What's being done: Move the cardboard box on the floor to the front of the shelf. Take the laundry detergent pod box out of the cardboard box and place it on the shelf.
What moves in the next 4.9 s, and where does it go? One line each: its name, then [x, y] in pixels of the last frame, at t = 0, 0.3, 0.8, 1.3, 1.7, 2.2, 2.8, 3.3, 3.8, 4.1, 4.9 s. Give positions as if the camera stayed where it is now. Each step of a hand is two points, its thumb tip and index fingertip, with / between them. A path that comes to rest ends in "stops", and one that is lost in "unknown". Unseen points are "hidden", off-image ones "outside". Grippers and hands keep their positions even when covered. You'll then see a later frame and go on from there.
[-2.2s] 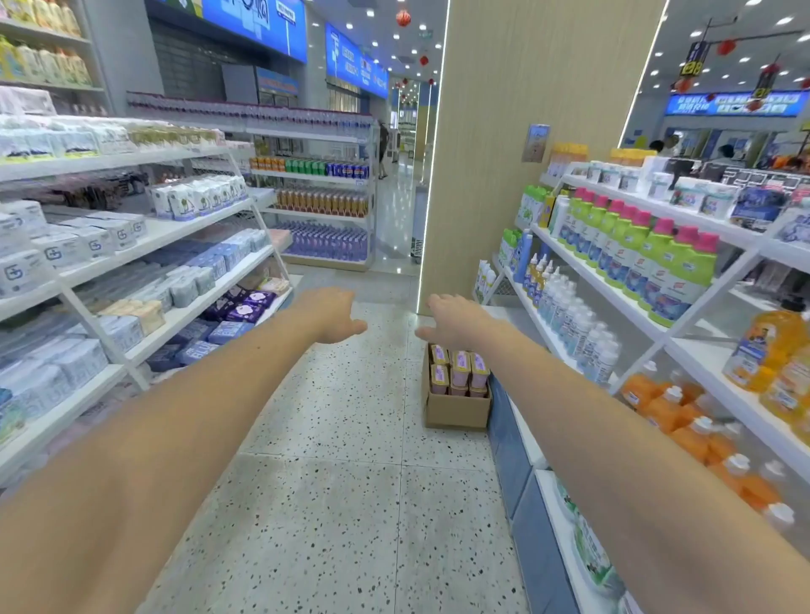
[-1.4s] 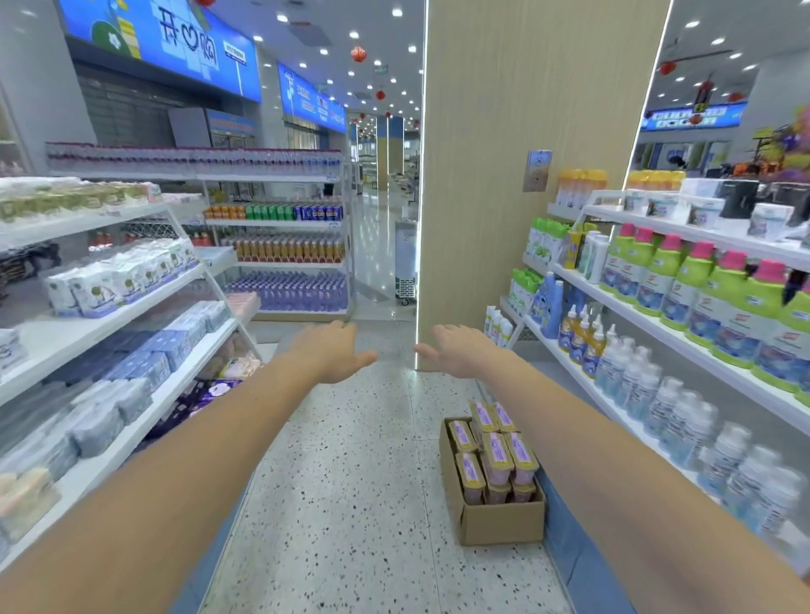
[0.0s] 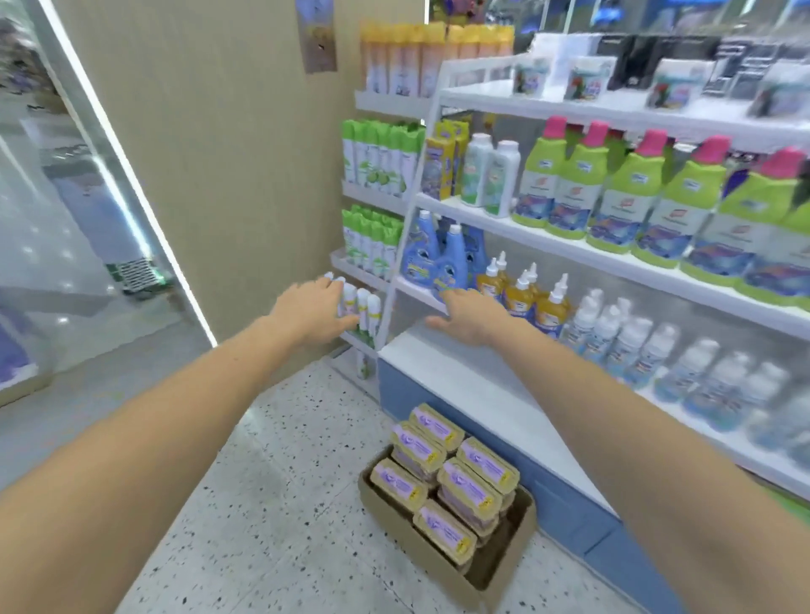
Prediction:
purple detergent pod tub with gold lid: [418, 449] [418, 449] [418, 449] [418, 449] [418, 449] [418, 448] [417, 441] [435, 393] [454, 377] [461, 374] [460, 374]
purple detergent pod tub with gold lid: [468, 491] [468, 491] [468, 491] [468, 491] [468, 491] [470, 491] [471, 487] [501, 429] [519, 414] [519, 408] [515, 408]
left hand: [359, 313]/[338, 282] [420, 303]/[410, 281] [438, 322]/[436, 310] [420, 387]/[421, 377] [405, 426]/[397, 418] [404, 429]/[404, 434] [402, 421]/[399, 430] [421, 371]/[420, 378] [440, 357]/[439, 360] [448, 354]/[445, 360] [419, 377]/[418, 381]
right hand: [427, 318]/[445, 302] [483, 318]/[503, 312] [497, 357]/[514, 356] [484, 430]/[499, 430] [490, 490]/[503, 501] [495, 500]/[488, 509] [500, 490]/[493, 503] [531, 429]/[529, 438] [543, 412]/[552, 420] [545, 405]/[551, 414] [527, 450]/[532, 449]

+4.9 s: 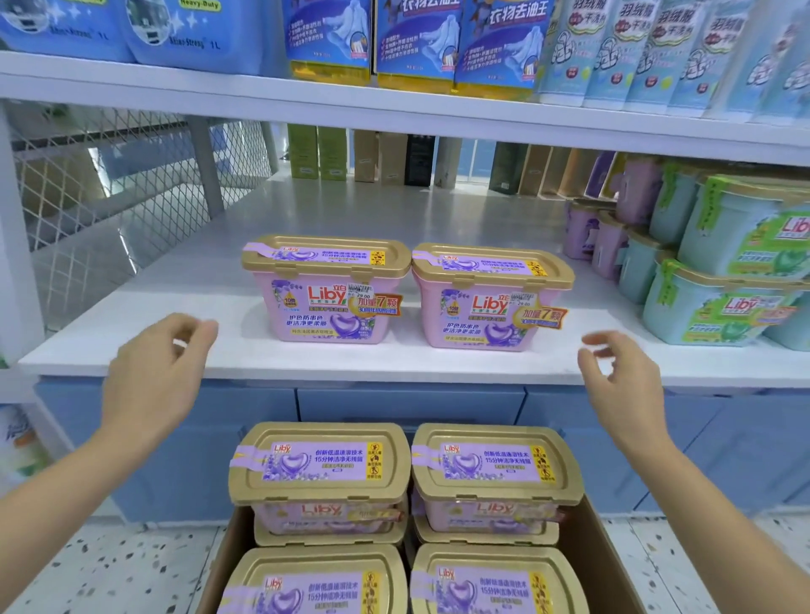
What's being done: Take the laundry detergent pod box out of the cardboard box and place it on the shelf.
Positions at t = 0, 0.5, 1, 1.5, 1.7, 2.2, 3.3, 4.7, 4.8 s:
purple detergent pod tub with gold lid: [327, 290] [327, 290] [327, 290] [327, 290] [327, 290] [327, 290] [327, 290] [411, 262] [414, 260]
purple detergent pod tub with gold lid: [489, 297] [489, 297] [489, 297] [489, 297] [489, 297] [489, 297] [489, 297] [535, 270] [538, 267]
purple detergent pod tub with gold lid: [321, 473] [323, 476] [315, 473] [283, 289] [289, 187] [327, 196] [323, 205] [418, 185] [422, 184]
purple detergent pod tub with gold lid: [496, 475] [491, 476] [498, 473] [553, 293] [551, 206] [517, 203] [508, 217] [555, 196] [557, 195]
left hand: [212, 332]/[214, 358] [261, 453]/[272, 475] [259, 452]/[268, 472] [180, 245]/[187, 269] [192, 120]/[196, 149] [256, 139]/[261, 163] [308, 325]/[265, 308] [401, 272]/[378, 267] [408, 268]/[387, 263]
right hand: [580, 358]/[579, 352] [543, 453]/[541, 476] [560, 440]/[560, 483] [622, 252]/[632, 278] [631, 165]/[634, 182] [584, 158]/[585, 177] [517, 316]/[532, 319] [539, 283]/[554, 269] [539, 277]/[553, 266]

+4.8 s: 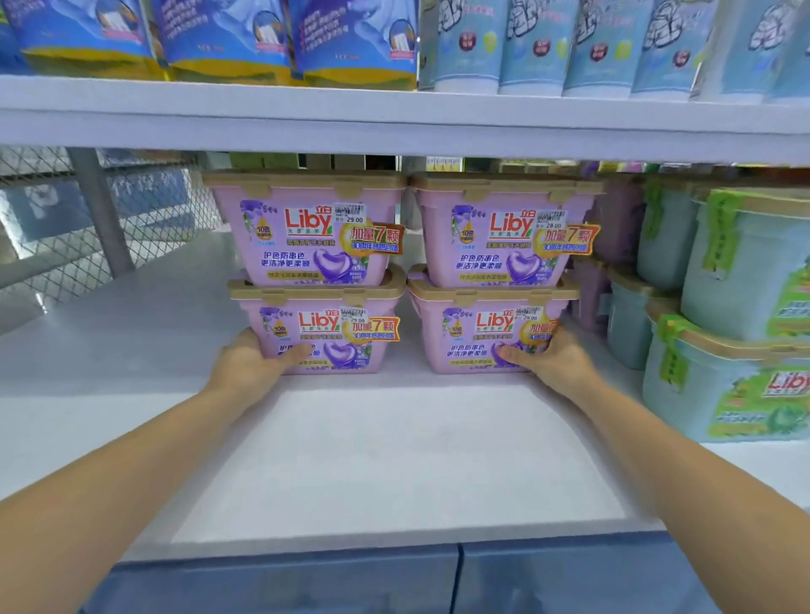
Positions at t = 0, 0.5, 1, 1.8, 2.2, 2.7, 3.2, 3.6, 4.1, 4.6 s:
purple detergent pod tub with gold lid: [318, 328] [351, 310] [353, 309] [344, 336] stops
purple detergent pod tub with gold lid: [490, 328] [506, 312] [510, 312] [503, 332] stops
purple detergent pod tub with gold lid: [308, 227] [343, 220] [349, 219] [379, 226] stops
purple detergent pod tub with gold lid: [502, 230] [521, 224] [529, 222] stops
purple detergent pod tub with gold lid: outside outside outside outside outside outside outside outside outside [100, 400]
purple detergent pod tub with gold lid: outside outside outside outside outside outside outside outside [348, 454] [392, 414]
left hand: [309, 339]/[286, 332] [339, 324]/[316, 319] [346, 324]/[319, 321] [41, 609]/[89, 502] outside outside outside outside outside [13, 343]/outside
right hand: [490, 343]/[515, 323] [500, 331]/[521, 313] [513, 333]/[530, 312] [473, 533]/[490, 464] outside outside outside outside [533, 318]/[553, 364] [500, 330]/[517, 362]

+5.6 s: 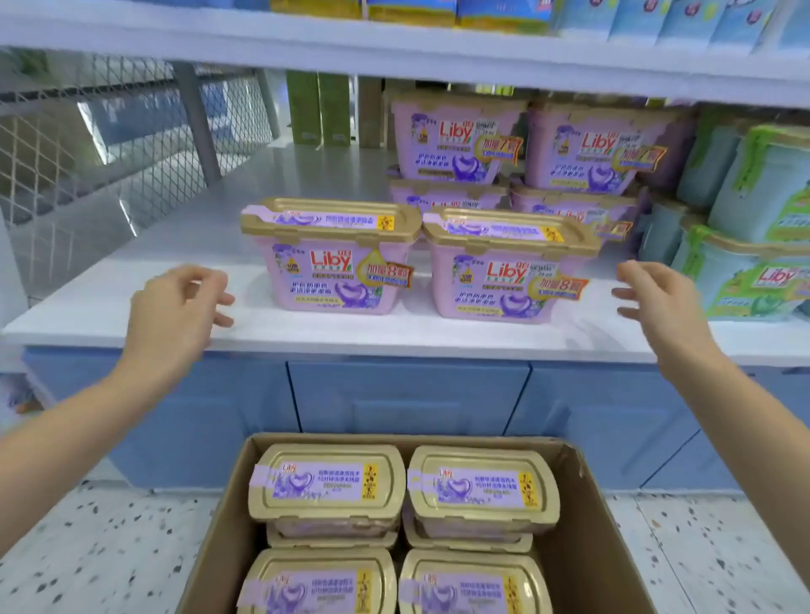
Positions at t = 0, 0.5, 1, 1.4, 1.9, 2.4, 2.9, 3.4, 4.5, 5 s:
purple detergent pod tub with gold lid: [332, 256] [332, 256] [332, 256] [332, 256] [332, 256] [332, 256] [332, 256] [332, 256] [190, 238] [164, 211]
purple detergent pod tub with gold lid: [509, 265] [509, 265] [509, 265] [509, 265] [509, 265] [509, 265] [509, 265] [509, 265] [350, 246] [291, 212]
purple detergent pod tub with gold lid: [327, 487] [327, 486] [327, 483] [326, 488] [324, 328] [322, 135] [334, 168] [331, 168] [182, 147] [152, 128]
purple detergent pod tub with gold lid: [482, 491] [481, 489] [482, 489] [500, 487] [565, 315] [543, 155] [525, 183] [534, 184] [376, 159] [308, 133]
left hand: [226, 286]/[234, 300] [278, 485]/[268, 504] [274, 477]/[279, 487] [269, 477]/[271, 498] [221, 277]/[224, 312] [223, 60]/[228, 102] [257, 101]/[257, 140] [240, 231]/[233, 233] [188, 267]/[172, 255] [157, 234]/[143, 223]
right hand: [617, 274]/[604, 279] [543, 489]/[548, 484] [530, 480]/[532, 498] [556, 464]/[560, 498] [648, 275]/[661, 315] [640, 78]/[636, 135] [609, 104]/[611, 156] [641, 221]/[612, 236] [376, 281]/[403, 266] [325, 243]/[346, 228]

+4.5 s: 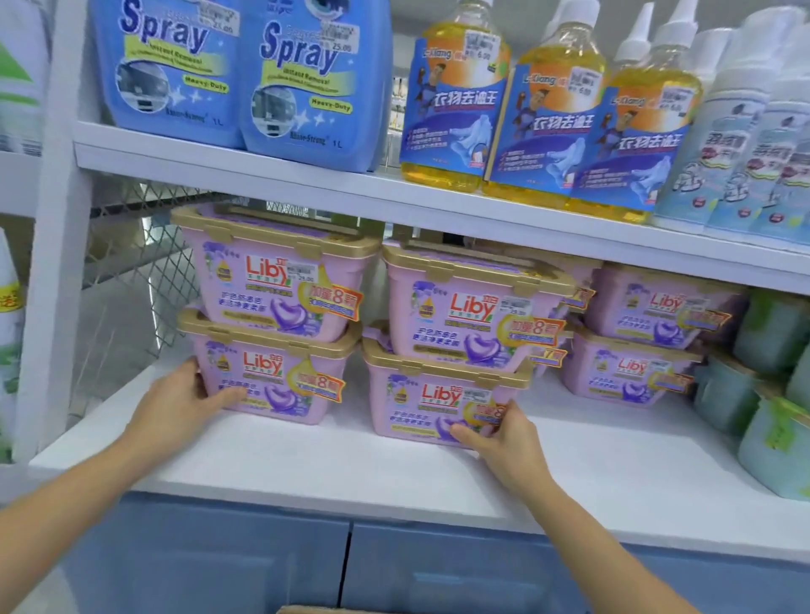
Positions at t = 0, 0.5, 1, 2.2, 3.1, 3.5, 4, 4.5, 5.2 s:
purple detergent pod tub with gold lid: [268, 367] [234, 325] [253, 312] [237, 302] stops
purple detergent pod tub with gold lid: [443, 396] [378, 346] [384, 329] [377, 312] stops
purple detergent pod tub with gold lid: [276, 272] [238, 243] [258, 237] [252, 242] stops
purple detergent pod tub with gold lid: [471, 306] [402, 269] [402, 262] [394, 265] stops
purple detergent pod tub with gold lid: outside outside outside outside outside outside outside outside [372, 393]
purple detergent pod tub with gold lid: outside outside outside outside outside outside outside outside [585, 421]
left hand: [252, 391]/[231, 372] [212, 341]/[197, 326] [233, 325]/[217, 316] outside outside outside outside outside [329, 352]/[325, 397]
right hand: [451, 425]/[477, 409] [386, 367]/[410, 354] [391, 351]/[412, 343] outside/[617, 613] outside outside outside outside [672, 387]/[670, 412]

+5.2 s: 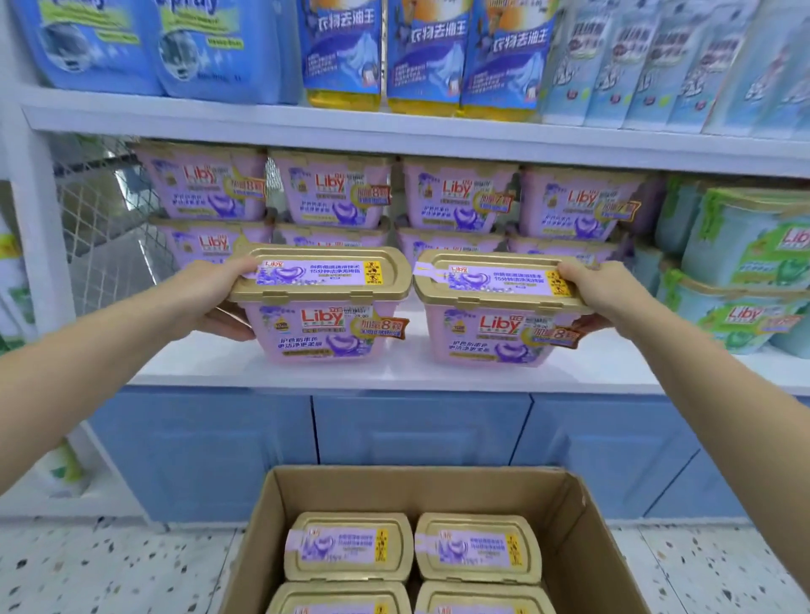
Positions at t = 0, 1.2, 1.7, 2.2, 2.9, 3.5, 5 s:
purple detergent pod tub with gold lid: [501, 306] [477, 299] [472, 310] stops
purple detergent pod tub with gold lid: [339, 600] [339, 600] [339, 600] [339, 600] outside [352, 606] [324, 215]
purple detergent pod tub with gold lid: [483, 600] [483, 600] [483, 600] [483, 600] outside outside [495, 221]
left hand: [262, 260]/[266, 296] [275, 243]/[285, 281] [296, 499]/[301, 477] outside/[302, 613] [299, 613]/outside [297, 581]/outside [262, 163]/[254, 192]
right hand: [552, 262]/[560, 287] [521, 249]/[521, 284] [554, 454]/[571, 421] outside/[566, 602] [534, 613]/outside [569, 585]/outside [552, 179]/[562, 206]

